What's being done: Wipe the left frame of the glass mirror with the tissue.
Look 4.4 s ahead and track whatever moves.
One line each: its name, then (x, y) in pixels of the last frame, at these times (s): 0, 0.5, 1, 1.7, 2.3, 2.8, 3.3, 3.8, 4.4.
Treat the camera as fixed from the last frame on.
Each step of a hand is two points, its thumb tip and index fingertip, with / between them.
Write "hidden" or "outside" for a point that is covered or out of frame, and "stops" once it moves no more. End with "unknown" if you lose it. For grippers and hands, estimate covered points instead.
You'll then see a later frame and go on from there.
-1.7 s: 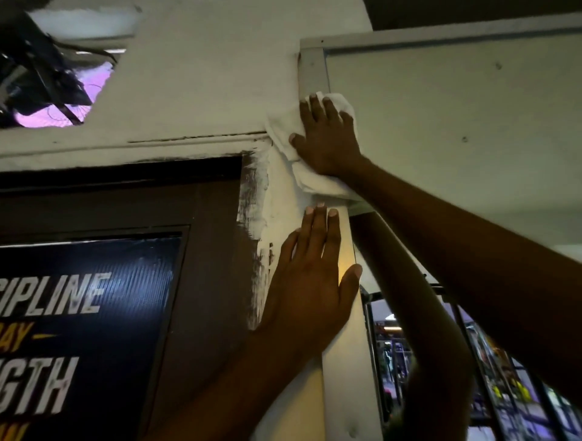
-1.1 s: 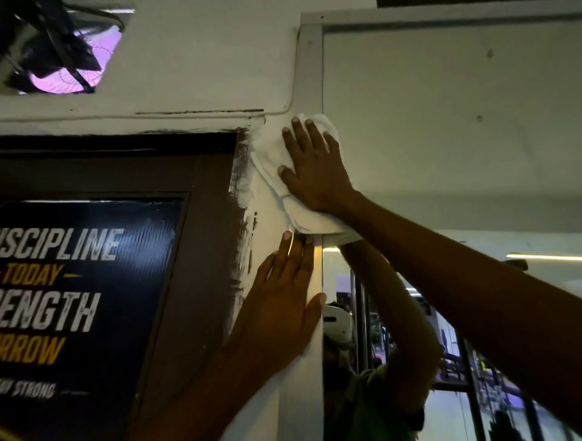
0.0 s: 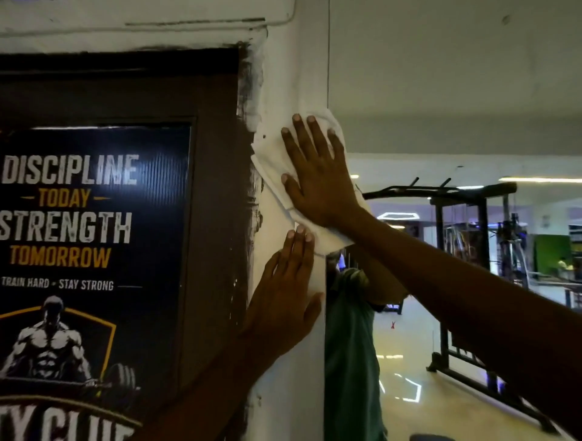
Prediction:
white tissue: (307, 182) (309, 233) (311, 272) (310, 343) (309, 423) outside outside outside outside
left hand: (323, 289)/(307, 237) (320, 333)/(301, 285) (316, 385)/(299, 329) outside/(297, 399) outside outside outside outside outside
right hand: (283, 173)/(291, 131) (283, 226)/(292, 180) (284, 263)/(294, 216) (283, 332)/(296, 284) (282, 428)/(295, 372) outside outside outside outside

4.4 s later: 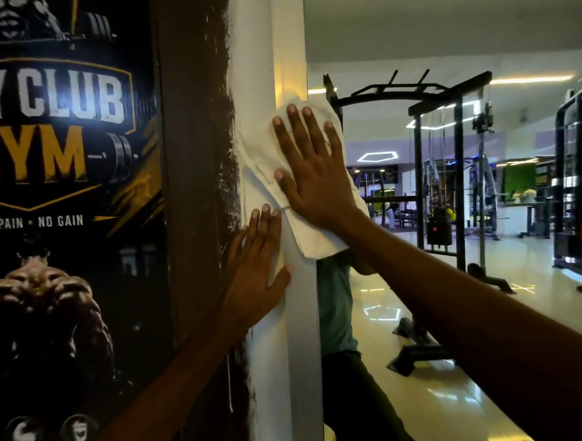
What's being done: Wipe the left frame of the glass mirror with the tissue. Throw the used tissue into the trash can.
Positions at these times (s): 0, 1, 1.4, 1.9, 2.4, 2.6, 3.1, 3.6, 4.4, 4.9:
white tissue: (303, 179) (306, 378) (309, 396) outside outside outside (310, 371) (241, 137) (431, 55) outside
left hand: (290, 259)/(272, 212) (303, 277)/(315, 235) (306, 304)/(319, 260) (308, 366)/(322, 322) (314, 386)/(321, 340) (311, 386)/(321, 341) (260, 302)/(264, 281) (193, 103)/(219, 121) (382, 36)/(378, 44) outside
right hand: (279, 166)/(288, 122) (281, 375)/(285, 332) (284, 395)/(288, 349) outside/(286, 429) outside outside (301, 365)/(283, 340) (233, 129)/(235, 129) (454, 37)/(433, 80) outside

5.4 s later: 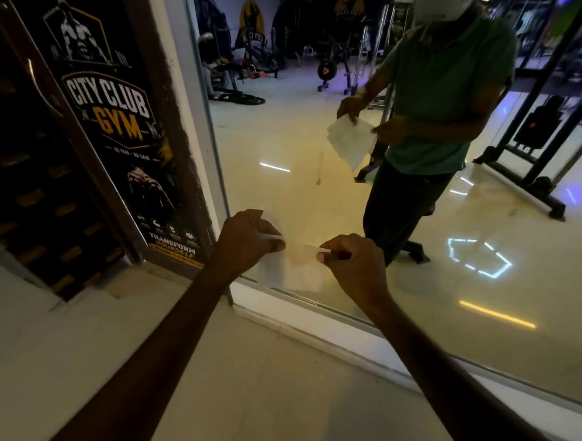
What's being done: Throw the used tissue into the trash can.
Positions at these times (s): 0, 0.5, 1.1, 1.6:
white tissue: (293, 259) (401, 356) outside outside
left hand: (283, 244)/(278, 234) (369, 304)/(371, 295) outside unknown
right hand: (319, 254)/(320, 249) (402, 340)/(387, 323) outside outside

